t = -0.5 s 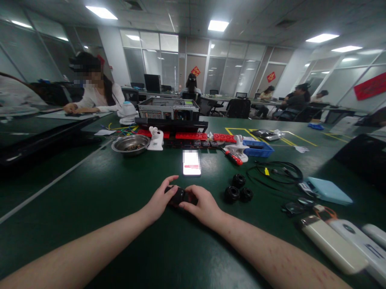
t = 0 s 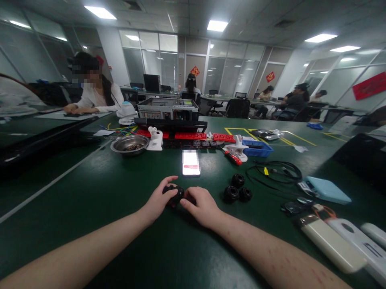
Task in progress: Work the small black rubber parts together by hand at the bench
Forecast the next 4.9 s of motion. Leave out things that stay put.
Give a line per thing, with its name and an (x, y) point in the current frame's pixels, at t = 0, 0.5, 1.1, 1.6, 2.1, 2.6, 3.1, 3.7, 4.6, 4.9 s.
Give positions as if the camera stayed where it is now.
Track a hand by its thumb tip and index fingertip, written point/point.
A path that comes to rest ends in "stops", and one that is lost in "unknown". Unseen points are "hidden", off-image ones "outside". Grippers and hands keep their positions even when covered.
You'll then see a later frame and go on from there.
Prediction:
right hand: (180, 202)/(186, 200) (183, 198)/(186, 197) (183, 195)/(187, 197) (182, 205)/(183, 191) (182, 196)/(187, 199) (182, 205)/(181, 189) (183, 198)/(183, 195) (186, 190)/(184, 195) (180, 203)/(183, 189) (181, 198)/(186, 199)

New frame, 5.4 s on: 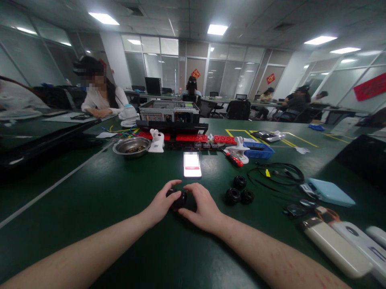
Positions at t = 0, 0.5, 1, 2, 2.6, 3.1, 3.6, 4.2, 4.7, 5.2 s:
left hand: (180, 190)/(181, 183) (181, 194)/(180, 179) (183, 195)/(182, 181) (181, 193)/(180, 180) (180, 187)/(181, 181) (180, 196)/(179, 180) (181, 190)/(181, 182) (177, 200)/(180, 181) (180, 191)/(180, 183) (180, 191)/(179, 180)
right hand: (182, 210)/(184, 191) (182, 205)/(187, 198) (182, 205)/(186, 190) (184, 199)/(189, 191) (183, 207)/(185, 192) (185, 197)/(190, 203) (184, 206)/(185, 193) (182, 202)/(188, 204) (186, 204)/(186, 183) (183, 206)/(185, 192)

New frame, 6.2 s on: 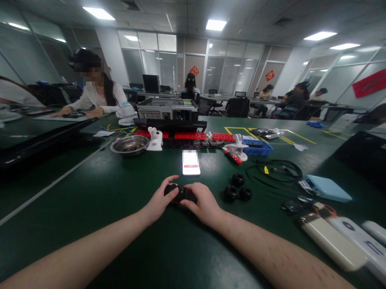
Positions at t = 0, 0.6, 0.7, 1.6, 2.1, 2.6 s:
small black rubber wheel: (176, 193) (176, 193) (176, 194) (198, 203) (197, 200) (199, 209)
left hand: (178, 187)/(178, 177) (180, 197)/(179, 184) (180, 198)/(180, 183) (204, 213)/(203, 189) (198, 191)/(199, 185) (201, 220)/(206, 204)
right hand: (181, 202)/(183, 190) (183, 195)/(187, 201) (182, 197)/(188, 200) (205, 191)/(203, 202) (202, 209)/(200, 193) (203, 217)/(194, 199)

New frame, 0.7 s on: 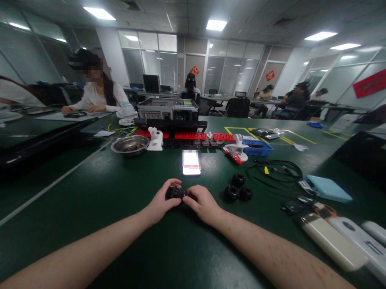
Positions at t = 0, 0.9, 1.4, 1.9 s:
small black rubber wheel: (176, 193) (199, 203) (197, 199) (199, 209)
left hand: (180, 197)/(181, 183) (205, 213)/(204, 189) (198, 191)/(199, 185) (202, 219)/(206, 204)
right hand: (182, 197)/(188, 200) (205, 190)/(203, 202) (203, 209)/(200, 193) (204, 216)/(194, 199)

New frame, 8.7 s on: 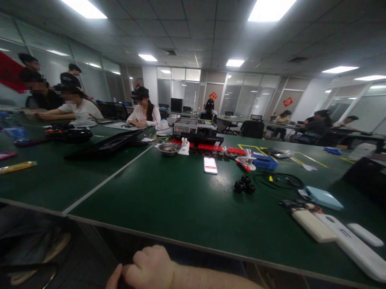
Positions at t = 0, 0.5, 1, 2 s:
small black rubber wheel: (122, 280) (134, 258) (147, 245) (157, 163)
right hand: outside/(128, 275) (129, 259)/(135, 246) (138, 259)/(145, 230) (258, 195)/(255, 198)

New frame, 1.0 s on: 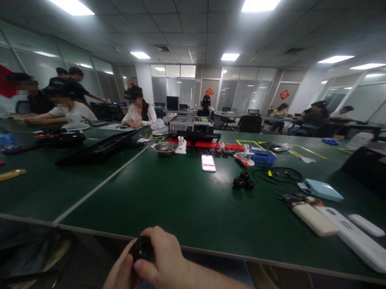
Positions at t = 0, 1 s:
small black rubber wheel: (142, 252) (153, 164)
left hand: (133, 249)/(144, 245) (157, 165)/(151, 165)
right hand: (132, 269)/(140, 236) (258, 192)/(255, 195)

